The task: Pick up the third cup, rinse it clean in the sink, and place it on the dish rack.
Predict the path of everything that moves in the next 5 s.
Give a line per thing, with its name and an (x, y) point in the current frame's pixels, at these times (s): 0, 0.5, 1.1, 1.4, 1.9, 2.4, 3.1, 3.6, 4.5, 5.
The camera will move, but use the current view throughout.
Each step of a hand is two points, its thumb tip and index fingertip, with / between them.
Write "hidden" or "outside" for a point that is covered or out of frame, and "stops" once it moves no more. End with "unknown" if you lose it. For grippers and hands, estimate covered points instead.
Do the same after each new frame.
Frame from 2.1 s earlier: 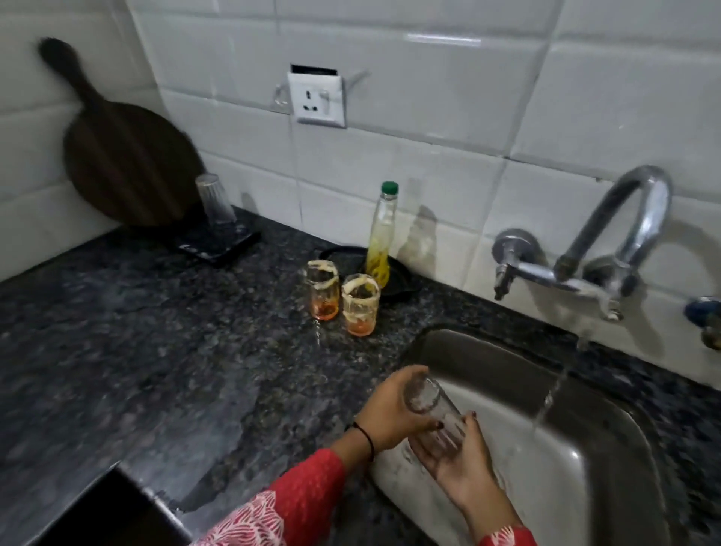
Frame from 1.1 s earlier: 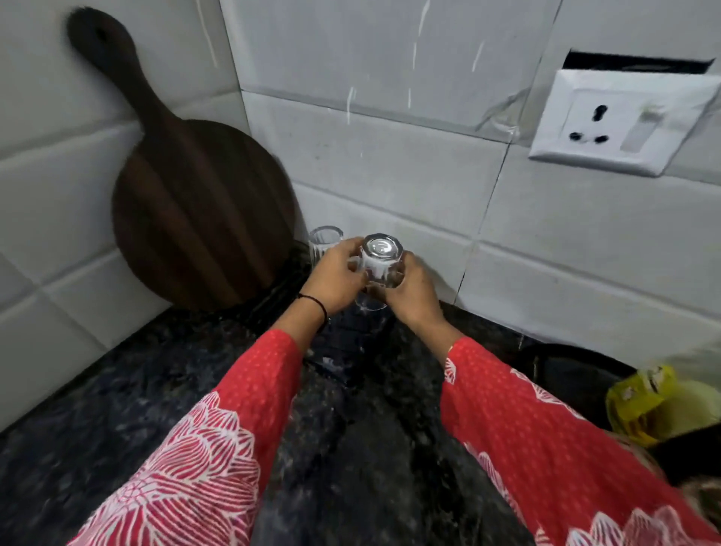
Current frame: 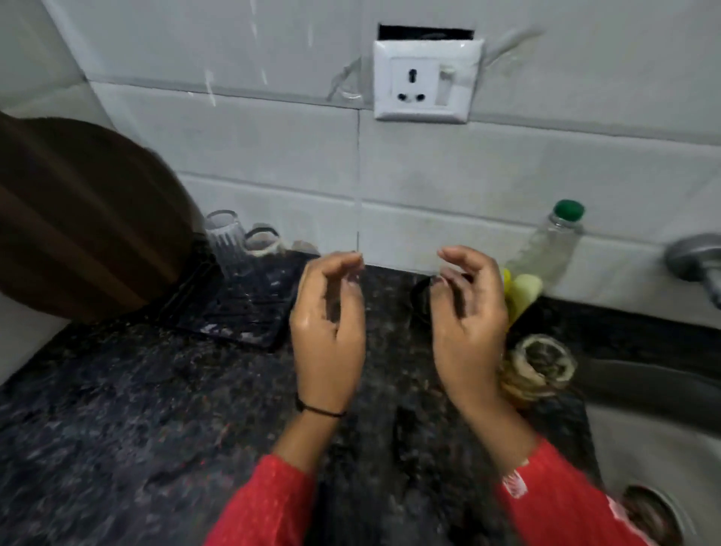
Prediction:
glass tumbler: (474, 364) (472, 363) outside outside outside outside outside (715, 428) outside outside
chrome tap lever handle: outside outside outside outside outside (717, 315) stops
left hand: (349, 280)/(358, 260) (492, 388)/(470, 340) outside outside/(709, 279) outside outside (704, 404)/outside (685, 400)/outside (699, 416)/outside (688, 406)/outside
right hand: (440, 279)/(447, 251) (569, 410)/(580, 369) outside outside outside outside outside outside/(697, 417) outside/(694, 442) outside/(703, 448)

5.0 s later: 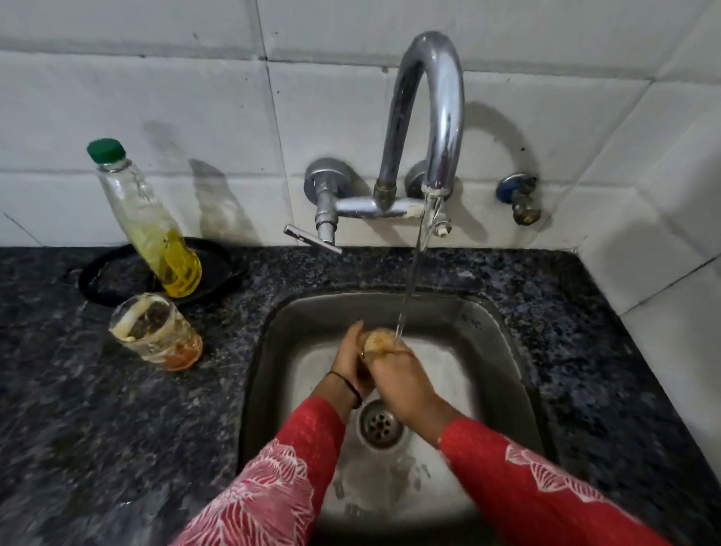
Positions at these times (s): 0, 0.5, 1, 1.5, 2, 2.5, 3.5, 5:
glass tumbler: (380, 347) (382, 351) (382, 345) (380, 350) (383, 349) (381, 355) (383, 352) (396, 354)
left hand: (366, 323)/(393, 341) (371, 322)/(399, 346) (369, 322)/(401, 339) (362, 317)/(393, 339) (364, 321)/(403, 343) (361, 335)/(396, 351) (395, 366)/(401, 327) (408, 330)/(428, 333)
right hand: (374, 352)/(363, 359) (366, 354)/(358, 352) (380, 353)/(374, 348) (368, 356)/(360, 354) (372, 359)/(361, 358) (380, 360)/(366, 352) (393, 308)/(394, 327) (380, 292)/(384, 305)

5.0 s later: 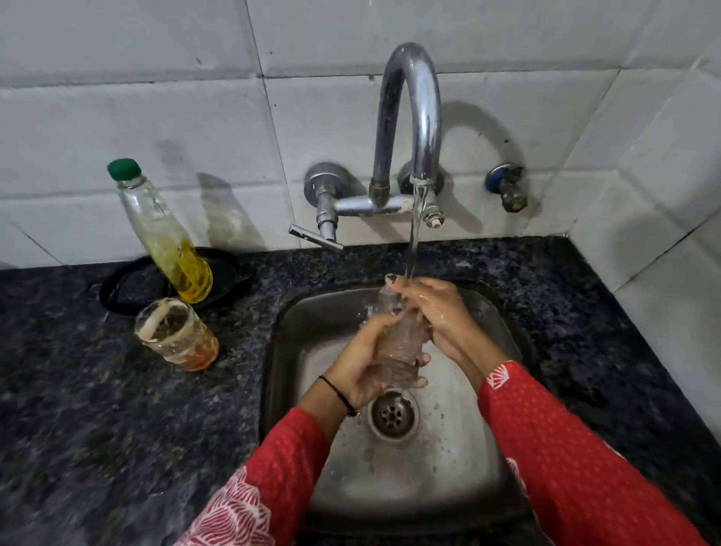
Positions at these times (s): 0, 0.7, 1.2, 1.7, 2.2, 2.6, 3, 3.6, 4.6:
glass tumbler: (400, 338) (397, 335) (401, 338) (391, 339) (393, 320) (394, 342) (386, 347) (393, 325) (346, 400)
chrome tap lever handle: (315, 238) (315, 238) (315, 238) (315, 238) (315, 238) (315, 238) (315, 238) (327, 223) (327, 235)
left hand: (409, 314)/(428, 316) (410, 316)/(427, 321) (429, 343)/(421, 323) (415, 338)/(404, 320) (422, 333)/(387, 286) (411, 366)/(401, 328) (383, 352)/(379, 326) (326, 227)/(325, 236) (353, 421)/(320, 377)
right hand: (382, 282)/(386, 294) (392, 279)/(394, 296) (387, 287)/(400, 306) (386, 302)/(382, 317) (388, 288)/(387, 303) (390, 322)/(399, 326) (417, 318)/(409, 333) (375, 314)/(399, 297) (374, 377)/(350, 391)

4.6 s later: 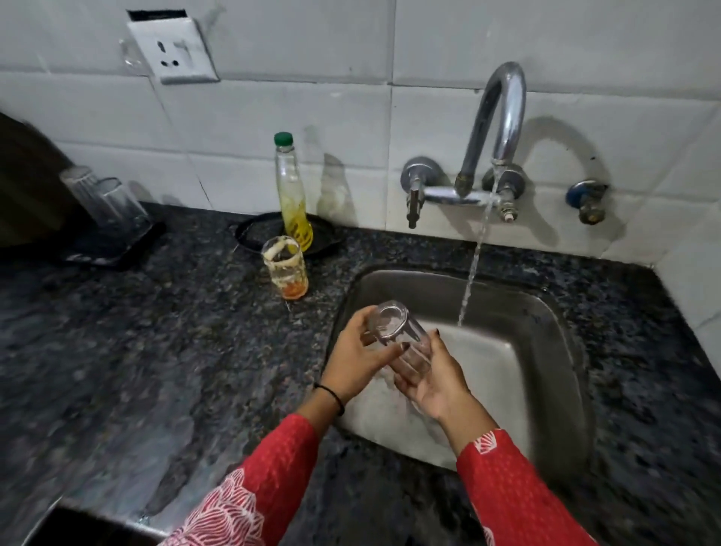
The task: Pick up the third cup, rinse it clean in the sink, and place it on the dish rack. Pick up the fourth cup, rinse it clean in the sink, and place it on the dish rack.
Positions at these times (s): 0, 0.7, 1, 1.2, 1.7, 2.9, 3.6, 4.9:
glass tumbler: (400, 340) (256, 228) (80, 159) (36, 176) (63, 214) (17, 206) hidden hidden
glass tumbler: (286, 268) (286, 268) (286, 268) (286, 268) (286, 268) (286, 268) (433, 287) (444, 324)
left hand: (404, 351)/(385, 313) (253, 249)/(241, 201) (90, 180)/(62, 138) (45, 185)/(25, 155) (64, 220)/(54, 200) (257, 256)/(254, 237) (392, 236)/(397, 227) (437, 310)/(456, 326)
right hand: (427, 330)/(404, 339) (270, 254)/(272, 201) (101, 186)/(98, 145) (36, 200)/(48, 166) (61, 237)/(70, 211) (273, 292)/(312, 256) (412, 300)/(445, 260) (446, 326)/(438, 314)

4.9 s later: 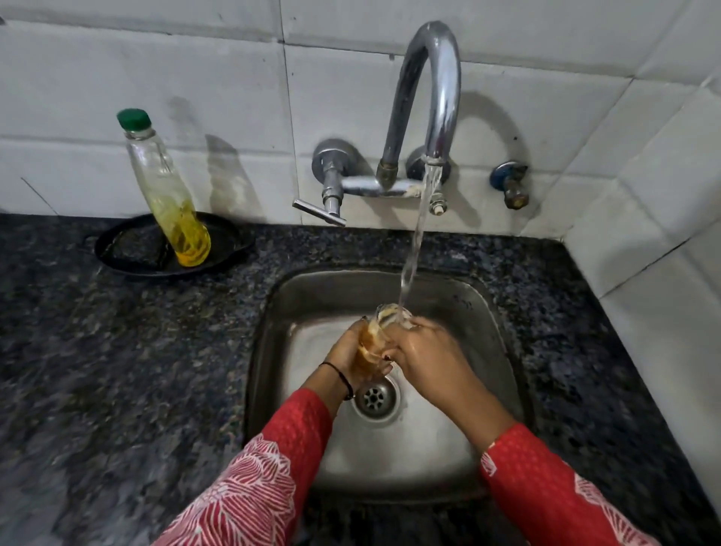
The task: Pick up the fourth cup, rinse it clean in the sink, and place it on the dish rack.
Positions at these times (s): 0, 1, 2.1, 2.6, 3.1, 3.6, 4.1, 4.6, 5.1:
glass tumbler: (381, 335) (379, 318) (384, 319) (379, 326) (381, 328) (374, 328) (373, 330) (397, 337) (393, 332)
left hand: (372, 318)/(393, 333) (365, 293)/(392, 315) (369, 292)/(389, 313) (364, 304)/(394, 325) (363, 298)/(394, 321) (351, 300)/(387, 324) (353, 306)/(387, 322) (378, 309)/(387, 313) (399, 298)/(410, 299)
right hand: (385, 346)/(374, 331) (378, 322)/(378, 327) (384, 336)/(374, 331) (374, 340)/(368, 332) (376, 321)/(369, 323) (393, 363)/(387, 352) (377, 344)/(369, 328) (422, 325)/(409, 324) (420, 306)/(400, 306)

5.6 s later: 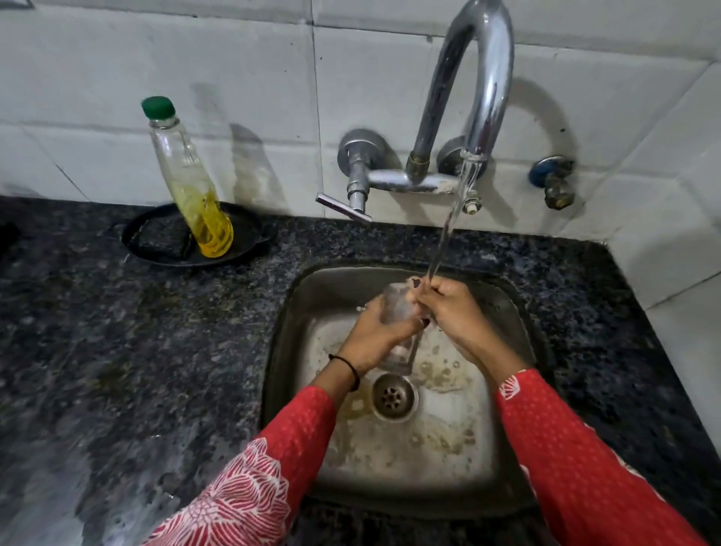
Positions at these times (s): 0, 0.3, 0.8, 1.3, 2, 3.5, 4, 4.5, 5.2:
glass tumbler: (402, 326) (413, 330) (418, 340) (417, 317) (414, 315) (402, 311) (420, 284) (377, 390) (350, 418)
chrome tap lever handle: (344, 207) (344, 207) (344, 207) (344, 207) (344, 207) (344, 207) (359, 190) (356, 207) (356, 207)
left hand: (425, 320)/(419, 303) (432, 329)/(428, 315) (447, 338)/(435, 316) (434, 315)/(430, 301) (438, 336)/(415, 301) (362, 289)/(377, 285) (358, 199)/(358, 186) (366, 366)/(380, 374) (365, 463)/(353, 407)
right hand: (412, 285)/(407, 294) (419, 290)/(413, 304) (410, 298)/(412, 314) (412, 267)/(412, 283) (410, 278)/(412, 306) (405, 288)/(404, 284) (394, 273)/(431, 237) (378, 333)/(370, 348) (392, 392)/(369, 420)

